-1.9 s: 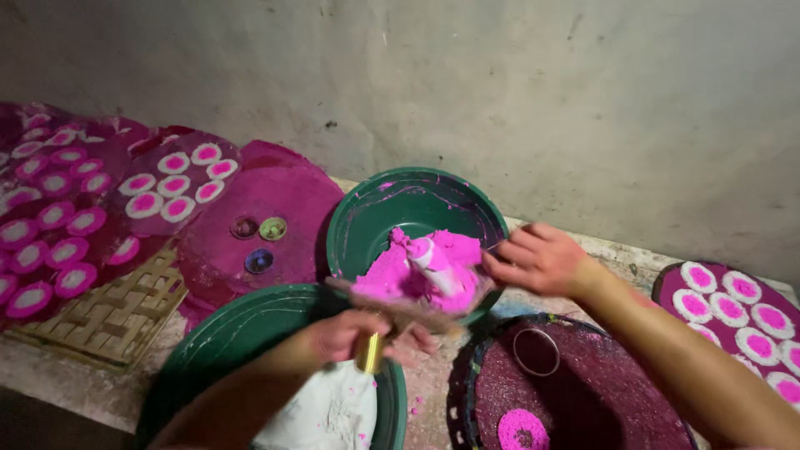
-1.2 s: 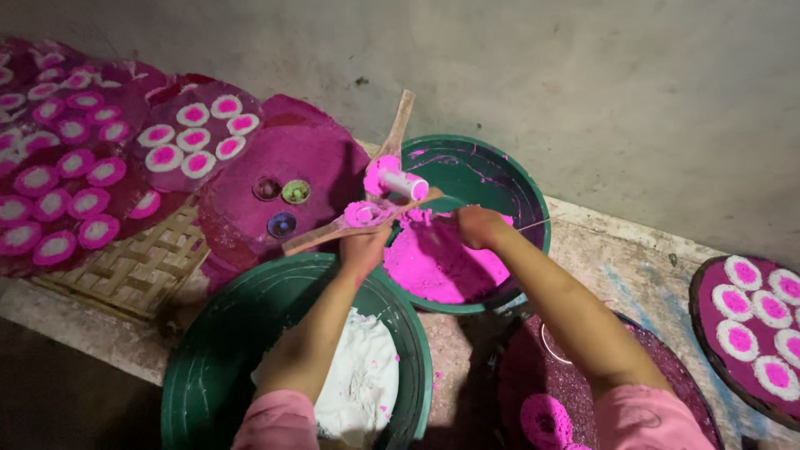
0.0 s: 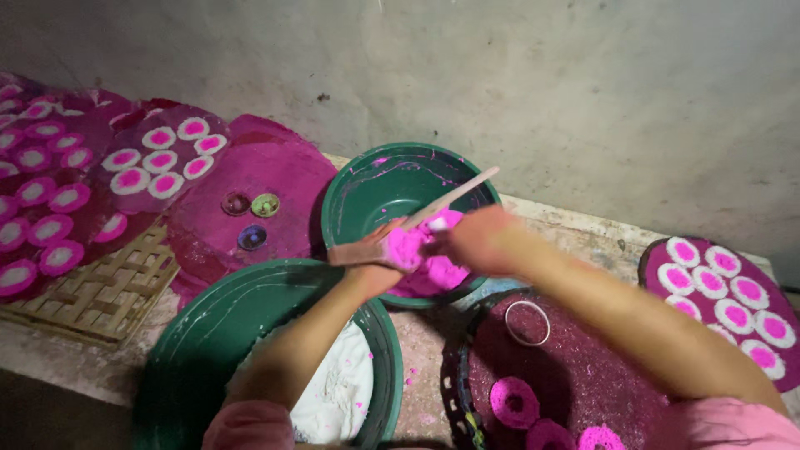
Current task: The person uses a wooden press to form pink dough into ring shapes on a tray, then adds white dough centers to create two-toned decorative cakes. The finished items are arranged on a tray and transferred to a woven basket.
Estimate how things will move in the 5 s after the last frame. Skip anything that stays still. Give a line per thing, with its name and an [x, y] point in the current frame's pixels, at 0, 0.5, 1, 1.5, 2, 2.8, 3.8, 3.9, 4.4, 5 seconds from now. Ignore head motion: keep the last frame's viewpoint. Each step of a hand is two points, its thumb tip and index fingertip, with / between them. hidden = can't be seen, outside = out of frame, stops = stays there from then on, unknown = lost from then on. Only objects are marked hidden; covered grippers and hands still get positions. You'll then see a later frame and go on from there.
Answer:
wooden press half with brass barrel: [390, 252] [362, 245] [373, 243] [395, 255] [393, 257] [386, 234] [436, 386] [450, 444] outside outside
wooden press half with white plunger: [425, 215] [398, 200] [402, 200] [436, 217] [431, 215] [401, 162] [605, 381] outside outside outside
pink-stained wooden spatula: [423, 258] [429, 239] [439, 250] hidden hidden [440, 237] [425, 257] stops
round maroon mesh tray with dark rim: [562, 381] [562, 381] [562, 381] [562, 381] [562, 381] [562, 381] [562, 381] [562, 381] [562, 381] [566, 398]
left hand: [412, 255]/[416, 223] [394, 245]/[387, 207] [394, 243]/[388, 218] [417, 252]/[418, 221] [415, 254]/[412, 216] [412, 231]/[405, 196] [486, 413]/[483, 386] outside/[478, 440] outside [517, 379]/[515, 353]
right hand: [458, 253]/[441, 248] [489, 243]/[453, 226] [474, 258]/[455, 244] [444, 267]/[428, 251] [446, 270]/[430, 248] [462, 253]/[456, 237] [598, 406]/[634, 299] outside outside outside

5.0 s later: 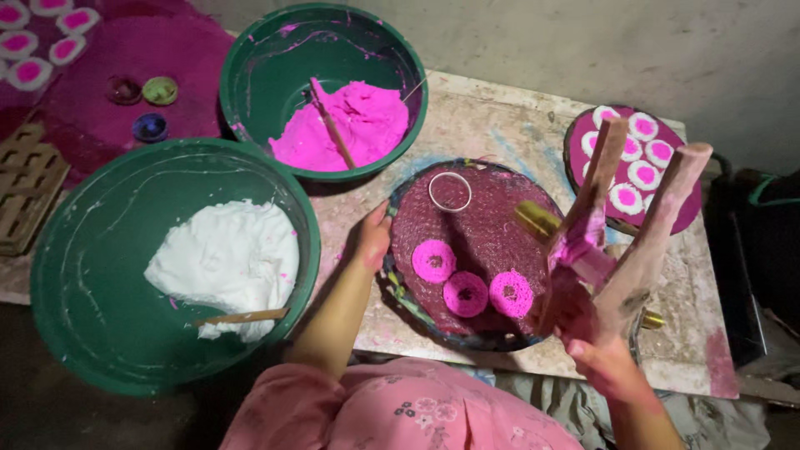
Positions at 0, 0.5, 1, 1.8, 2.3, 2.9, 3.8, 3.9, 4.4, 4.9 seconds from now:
wooden press half with brass barrel: [572, 247] [576, 263] [580, 268] [575, 267] [539, 267] [439, 266] [417, 239] [408, 236] [449, 258] [576, 264]
wooden press half with white plunger: [631, 278] [632, 289] [623, 306] [619, 299] [578, 295] [478, 241] [435, 224] [428, 225] [481, 247] [627, 272]
thin white ring mold: [450, 191] [421, 228] [429, 259] [427, 248] [427, 264] [411, 260] [411, 260] [411, 260] [411, 260] [428, 259]
left hand: [397, 208]/[398, 188] [418, 277]/[402, 239] [422, 282]/[417, 258] [413, 279]/[395, 242] [429, 290]/[427, 271] [376, 197]/[385, 185] [356, 167]/[364, 175] [347, 163]/[356, 174] [388, 204]/[413, 192] [429, 285]/[421, 218]
right hand: [576, 349]/[572, 289] [572, 355]/[558, 301] [569, 358]/[552, 314] [564, 356]/[551, 310] [562, 345]/[531, 318] [508, 259]/[491, 302] [452, 240]/[460, 252] [444, 242]/[451, 255] [512, 263]/[518, 296] [651, 307]/[572, 303]

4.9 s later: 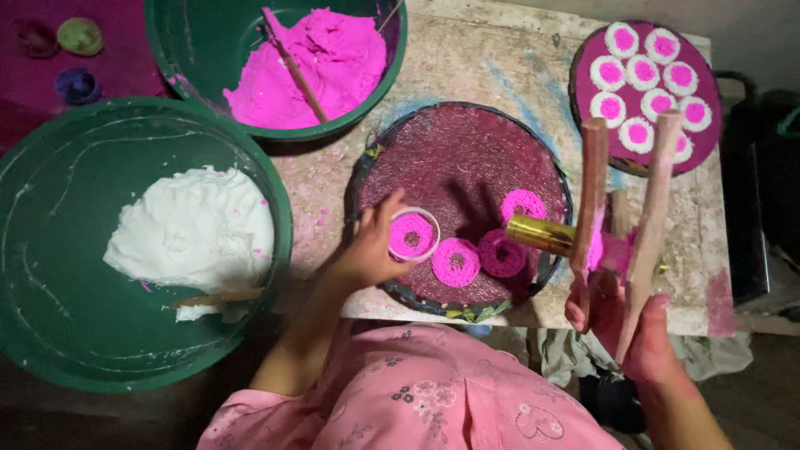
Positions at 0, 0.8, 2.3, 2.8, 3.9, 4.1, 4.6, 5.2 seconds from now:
wooden press half with brass barrel: [585, 240] [538, 224] [505, 214] [616, 208] [382, 381] [249, 313] [137, 45] [43, 27]
wooden press half with white plunger: [646, 250] [574, 207] [519, 195] [652, 211] [459, 399] [403, 335] outside outside
pink-stained wooden spatula: [295, 67] [295, 67] [295, 67] [295, 67] [295, 67] [295, 67] [294, 40] [293, 2]
thin white ring mold: [412, 235] [478, 215] [478, 215] [477, 216] [401, 165] stops
left hand: [415, 264]/[401, 188] [454, 123]/[520, 114] [428, 134]/[444, 144] [492, 244]/[483, 178] [366, 391]/[369, 375] [244, 321]/[265, 298] [169, 66]/[194, 83] [81, 48]/[108, 55]
right hand: [675, 296]/[578, 282] [598, 241]/[580, 277] [547, 210]/[557, 224] [680, 250]/[619, 260] [478, 431]/[481, 390] [413, 364]/[423, 332] outside outside

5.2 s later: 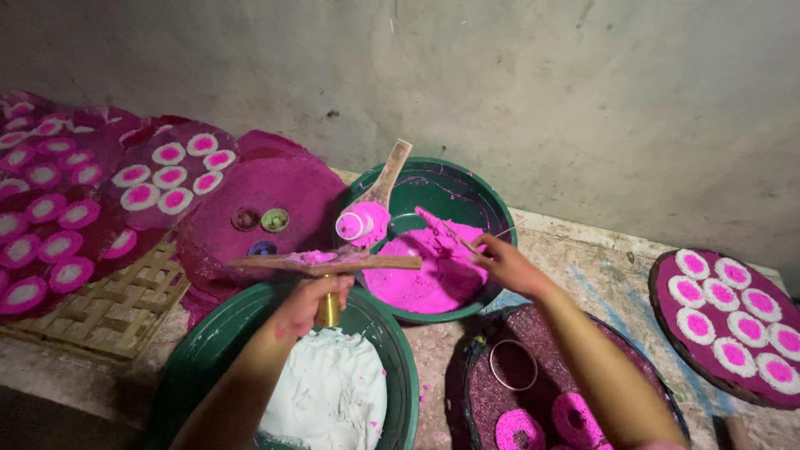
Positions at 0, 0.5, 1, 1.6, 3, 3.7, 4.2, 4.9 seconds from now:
wooden press half with brass barrel: [325, 264] [353, 271] [400, 233] [397, 269] [374, 269] [406, 254] [418, 264] [400, 300]
wooden press half with white plunger: [371, 212] [414, 220] [405, 179] [435, 213] [407, 214] [426, 198] [442, 207] [446, 259]
pink-stained wooden spatula: [452, 234] [459, 229] [435, 248] [480, 245] [466, 257] [450, 267] [486, 236] [489, 294]
left hand: [344, 279]/[353, 281] [371, 293]/[376, 296] [430, 235]/[428, 241] [434, 276]/[413, 217] [414, 273]/[401, 241] [432, 250]/[409, 209] [429, 255]/[408, 207] [430, 311]/[424, 278]
right hand: [464, 254]/[463, 243] [498, 252]/[481, 227] [447, 273]/[441, 254] [527, 260]/[504, 254] [516, 285]/[502, 265] [475, 300]/[470, 276] [520, 275]/[511, 249] [489, 328]/[479, 308]

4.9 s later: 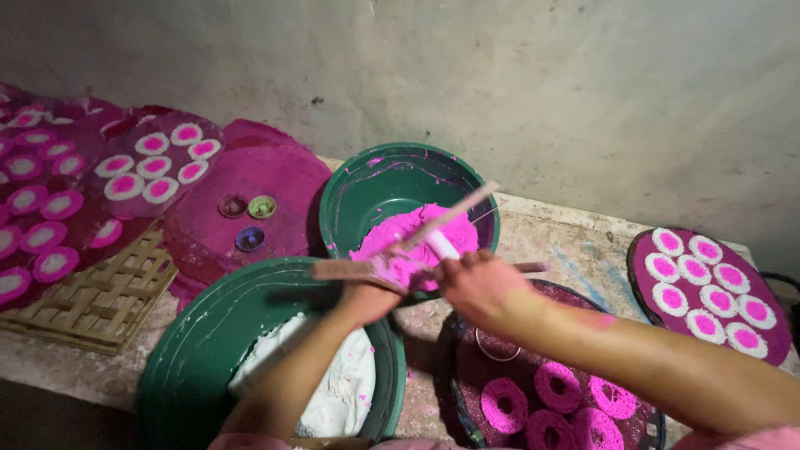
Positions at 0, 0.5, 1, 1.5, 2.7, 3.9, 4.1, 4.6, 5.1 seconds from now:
wooden press half with brass barrel: [381, 271] [387, 270] [354, 223] [411, 276] [673, 431] outside outside [553, 427] [543, 419]
wooden press half with white plunger: [425, 231] [428, 227] [368, 166] [485, 222] outside outside outside [576, 394] [561, 397]
pink-stained wooden spatula: [469, 267] [461, 275] [403, 249] [385, 241] stops
thin white ring mold: [498, 340] [498, 340] [498, 340] [498, 340] [532, 365] [521, 415] [519, 423] stops
round maroon mesh tray with dark rim: [554, 373] [554, 373] [554, 373] [554, 373] [596, 424] [559, 396] stops
left hand: [410, 281]/[404, 251] [408, 272]/[403, 233] [370, 220]/[332, 181] [423, 309]/[450, 296] [545, 385]/[544, 341] [522, 396]/[551, 369] [514, 399]/[568, 373] [471, 344]/[481, 337] [462, 345]/[476, 341]
right hand: [462, 288]/[453, 270] [441, 286]/[433, 268] [415, 263]/[406, 242] [515, 205]/[454, 181] outside outside outside [617, 417]/outside [598, 421]/outside

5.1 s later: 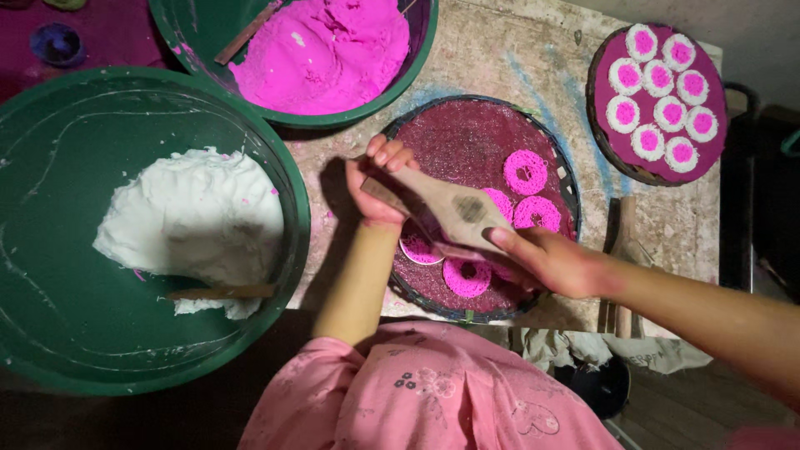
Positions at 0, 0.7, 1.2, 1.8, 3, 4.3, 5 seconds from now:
wooden press half with brass barrel: [440, 235] [440, 244] [604, 237] [636, 254] [446, 255] [447, 222] [493, 181]
wooden press half with white plunger: [462, 211] [466, 222] [667, 257] [690, 284] [466, 227] [463, 202] [525, 182]
thin white ring mold: [424, 240] [424, 240] [433, 243] [424, 249] [424, 249] [424, 249] [439, 248]
left hand: [352, 160]/[370, 155] [359, 166]/[374, 164] [434, 276]/[434, 199] [395, 217]/[392, 181] [335, 166]/[368, 178] [360, 147]/[381, 159] [435, 225]/[425, 172]
right hand: [496, 232]/[509, 272] [499, 247]/[504, 283] [692, 304]/[592, 280] [705, 331]/[614, 286] [499, 243]/[508, 285] [491, 223]/[496, 224] [544, 216]/[523, 223]

